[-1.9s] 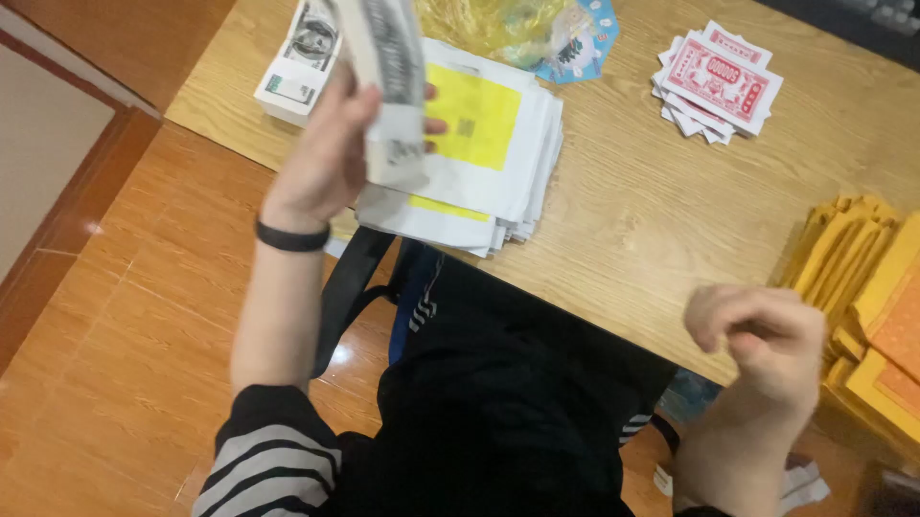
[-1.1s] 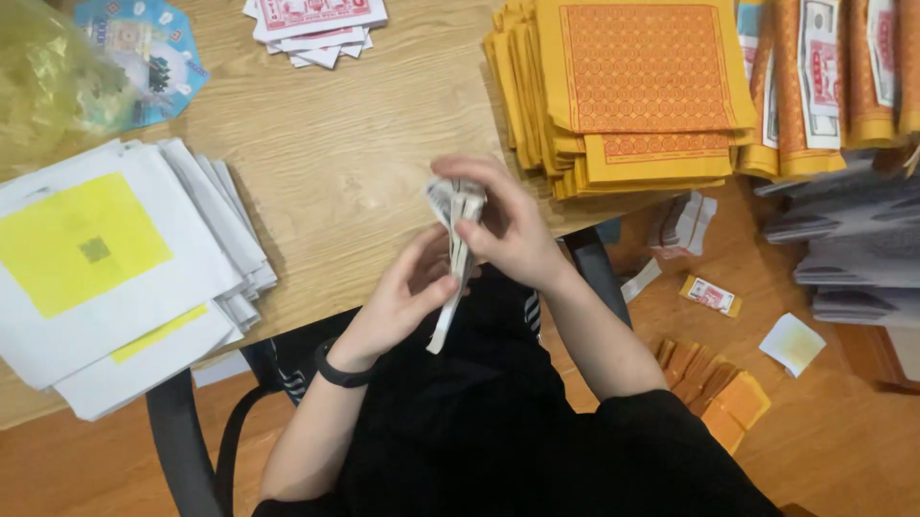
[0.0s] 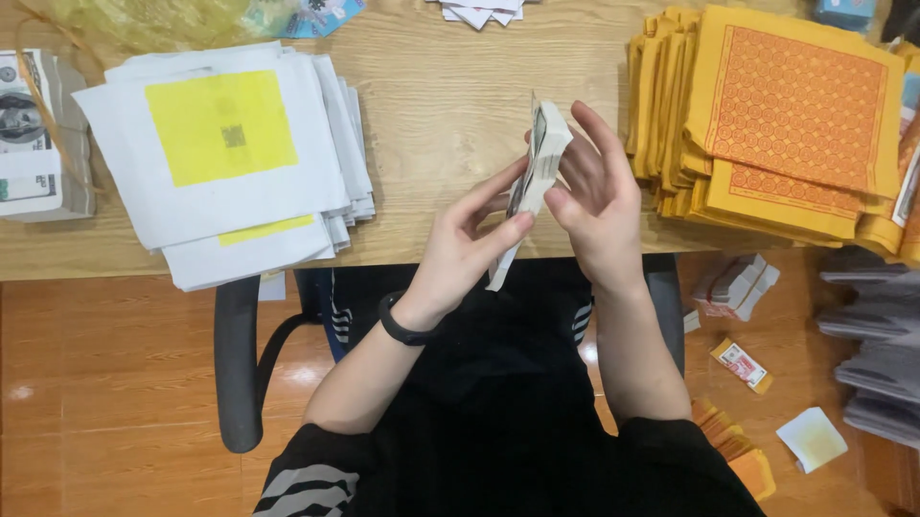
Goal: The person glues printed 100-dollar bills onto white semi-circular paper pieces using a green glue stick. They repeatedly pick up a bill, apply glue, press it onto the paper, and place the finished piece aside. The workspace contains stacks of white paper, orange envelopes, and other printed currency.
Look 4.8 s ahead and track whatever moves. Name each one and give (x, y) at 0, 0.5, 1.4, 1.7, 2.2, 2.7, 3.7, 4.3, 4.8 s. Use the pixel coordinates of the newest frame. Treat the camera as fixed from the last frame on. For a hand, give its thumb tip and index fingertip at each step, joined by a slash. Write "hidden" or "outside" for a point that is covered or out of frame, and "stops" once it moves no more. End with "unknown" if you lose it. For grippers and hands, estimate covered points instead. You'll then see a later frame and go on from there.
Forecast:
stack of 100-dollar bills: (532, 187) (539, 185) (459, 216) (445, 183) (430, 164) (500, 129) (496, 124) (509, 109) (502, 131)
stack of 100-dollar bills: hidden hidden (534, 202) (597, 171) outside (844, 91) (827, 101) stops
left hand: (536, 217)/(525, 157) (529, 220)/(518, 162) (504, 181)/(496, 146) (496, 170)/(479, 139) (443, 159)/(415, 129) (515, 156)/(511, 116) (490, 111)/(531, 94) (484, 98)/(526, 65) (474, 91)/(531, 77)
right hand: (543, 195)/(580, 108) (552, 192)/(582, 109) (520, 186)/(534, 151) (552, 176)/(601, 147) outside (809, 109)/(803, 83) outside outside outside

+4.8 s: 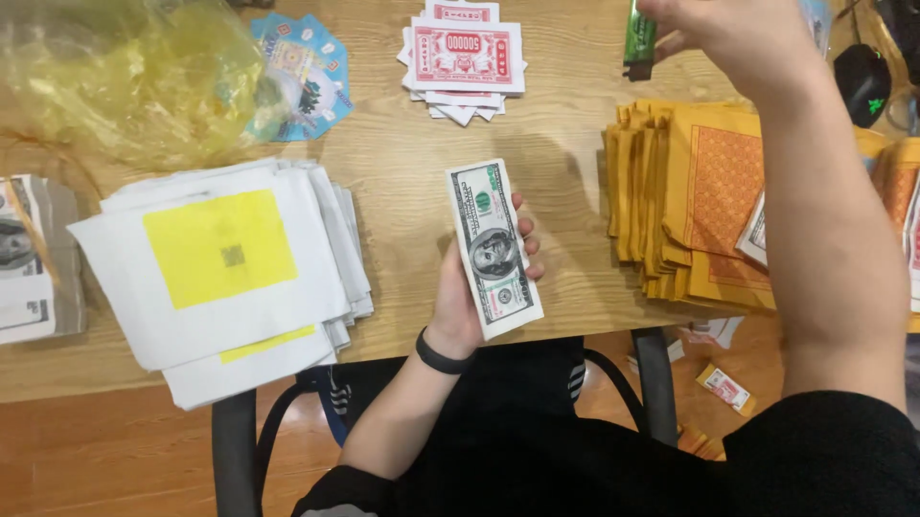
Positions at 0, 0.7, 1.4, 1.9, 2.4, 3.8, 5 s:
stack of 100-dollar bills: (494, 250) (482, 263) (493, 300) (501, 313) (495, 318) (474, 301) (497, 249)
green lighter: (640, 39) (476, 311) (480, 381) (498, 335) (504, 381) (467, 332) (484, 297)
left hand: (467, 216)/(519, 199) (449, 239)/(512, 185) (454, 259)/(527, 225) (452, 259)/(517, 270) (471, 258)/(539, 266) (423, 263)/(495, 243) (422, 283)/(458, 248)
right hand: (638, 3)/outside (495, 310)/(483, 293) (492, 362)/(479, 354) (509, 343)/(503, 312) (528, 359)/(504, 359) (471, 338)/(470, 309) (481, 295)/(478, 266)

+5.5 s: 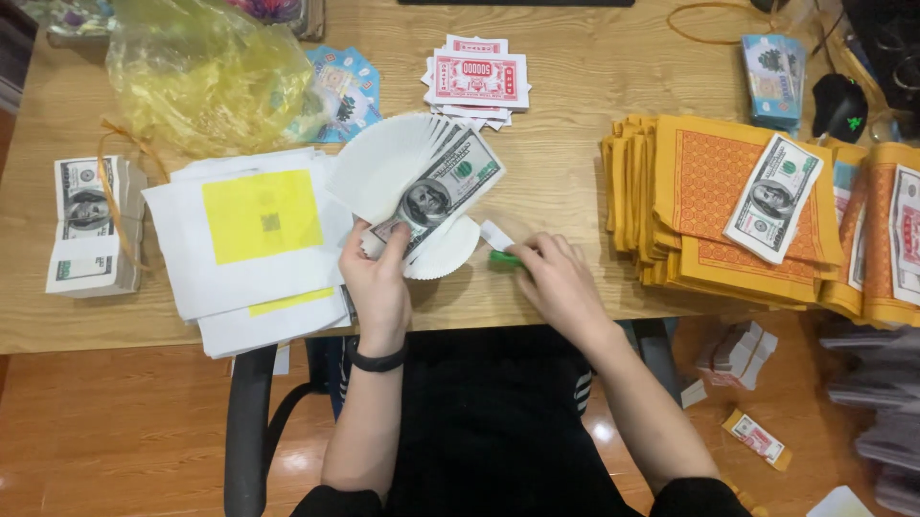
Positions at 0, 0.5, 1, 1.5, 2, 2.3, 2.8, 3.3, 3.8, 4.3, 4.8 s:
stack of 100-dollar bills: (414, 194) (541, 209) (548, 218) (565, 218) (561, 220) (570, 215) stops
thin stack of 100-dollar bills: hidden hidden hidden (478, 201) (458, 204) (475, 211) (470, 209) (473, 209) (467, 209) stops
left hand: (408, 223)/(392, 205) (513, 242)/(493, 206) (462, 209)/(469, 196) (463, 212)/(469, 211) (482, 216)/(484, 209) (470, 206)/(475, 215) (486, 221)/(482, 187) (486, 214)/(487, 205) (468, 206)/(451, 180) (484, 210)/(484, 199) (476, 214)/(477, 205)
right hand: (519, 274)/(508, 253) (548, 223)/(543, 206) (553, 219)/(547, 206) (575, 218)/(559, 212) (567, 226)/(558, 211) (580, 217)/(564, 202) (582, 228)/(572, 209) (578, 228)/(562, 207) stops

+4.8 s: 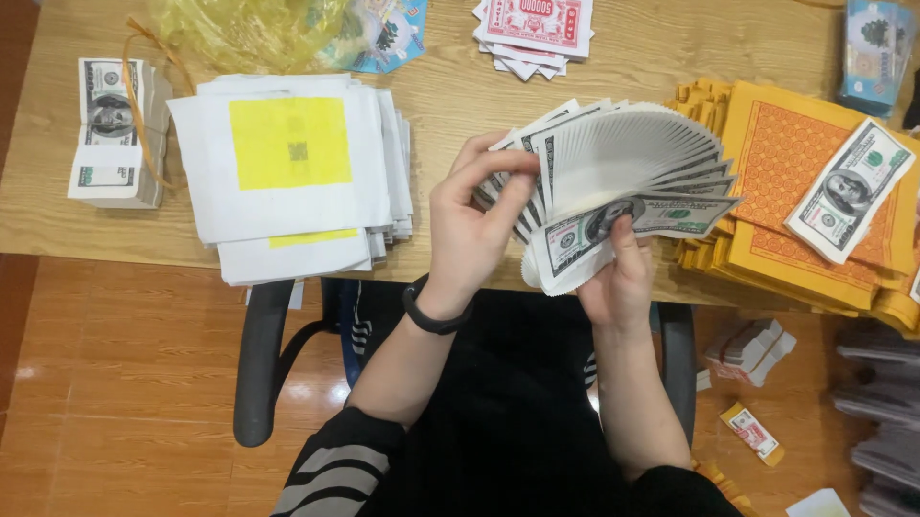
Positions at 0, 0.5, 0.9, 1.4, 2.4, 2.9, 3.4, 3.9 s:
stack of 100-dollar bills: (627, 190) (622, 190) (630, 186) (542, 217) (545, 226) stops
thin stack of 100-dollar bills: (520, 169) (519, 165) (518, 163) (473, 178) (559, 182) (566, 187) (574, 190) (585, 144)
left hand: (531, 171)/(534, 161) (532, 169)/(521, 168) (515, 167)/(453, 107) (461, 173)/(409, 126) (549, 220)/(544, 178) (550, 245)/(589, 225) (571, 230)/(593, 231) (532, 171)/(545, 143)
right hand: (637, 200)/(617, 179) (625, 197)/(614, 175) (629, 213)/(614, 177) (557, 202)/(588, 160) (571, 182)/(585, 158) (591, 178)/(585, 113) (619, 169)/(604, 140) (647, 137)/(637, 110)

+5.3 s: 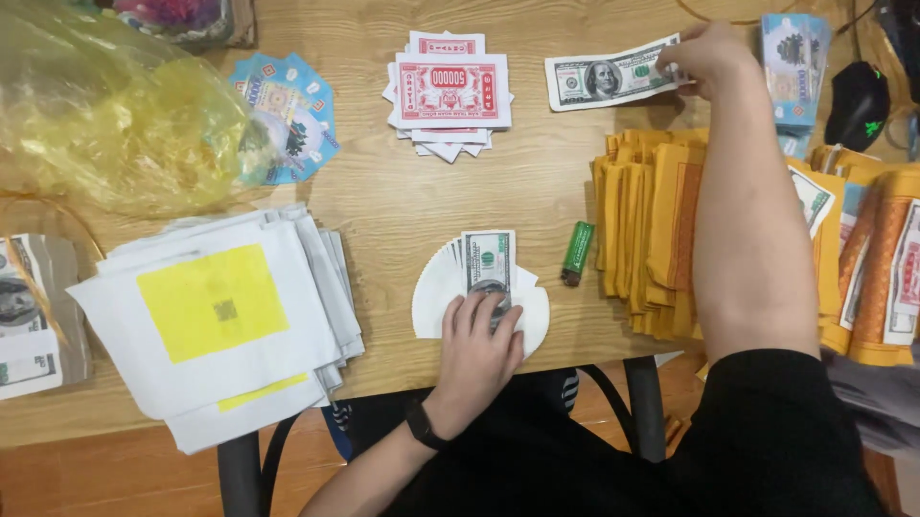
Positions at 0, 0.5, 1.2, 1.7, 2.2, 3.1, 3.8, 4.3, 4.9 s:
stack of 100-dollar bills: (483, 290) (475, 279) (457, 273) (446, 272) (463, 278) (453, 277) stops
thin stack of 100-dollar bills: (615, 76) (598, 72) (612, 55) stops
left hand: (517, 332)/(517, 310) (507, 320)/(507, 308) (480, 316)/(483, 306) (514, 312)/(482, 266) (496, 302)/(496, 297) (485, 291)/(484, 289) (468, 283)/(470, 279) (498, 313)/(493, 284) (478, 288)/(477, 286)
right hand: (659, 69)/(676, 41) (612, 101)/(602, 49) (496, 237)/(495, 215) (497, 277)/(508, 228) (532, 274)/(514, 255) (521, 284)/(525, 262) (505, 283)/(503, 265) (503, 282)/(498, 279) (511, 286)/(519, 270)

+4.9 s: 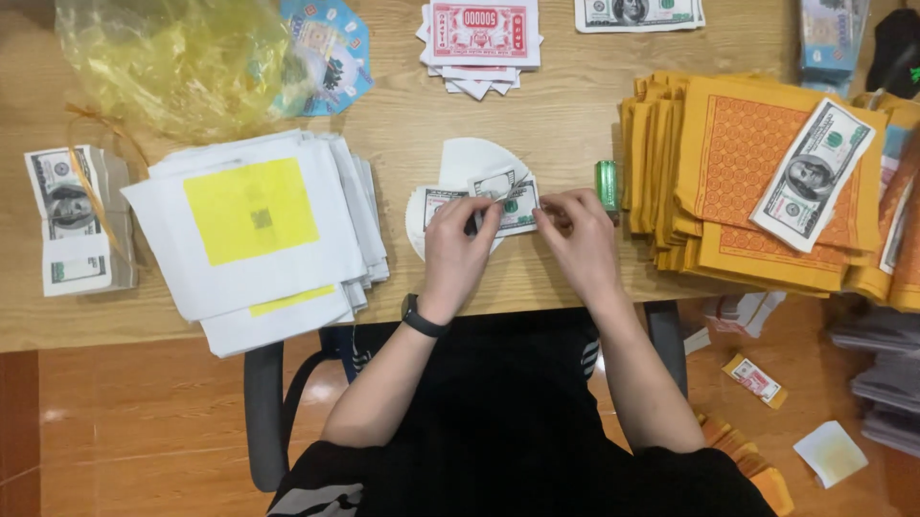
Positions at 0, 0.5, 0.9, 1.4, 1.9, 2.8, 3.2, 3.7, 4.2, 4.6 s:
stack of 100-dollar bills: (471, 198) (466, 208) (457, 220) (457, 229) stops
left hand: (497, 208)/(497, 206) (505, 227)/(501, 221) (485, 238)/(480, 230) (475, 253)/(494, 227) (494, 249)/(492, 244) (492, 243)/(490, 240) (485, 239)/(489, 240) (510, 274)/(508, 252) (502, 251)/(502, 245) (484, 245)/(460, 197)
right hand: (530, 215)/(539, 201) (527, 213)/(524, 200) (537, 216)/(533, 205) (514, 260)/(515, 255) (518, 271)/(517, 247) (522, 229)/(521, 215) (522, 240)/(521, 216) (548, 237)/(538, 233) (552, 244)/(539, 241) (506, 259)/(498, 250)

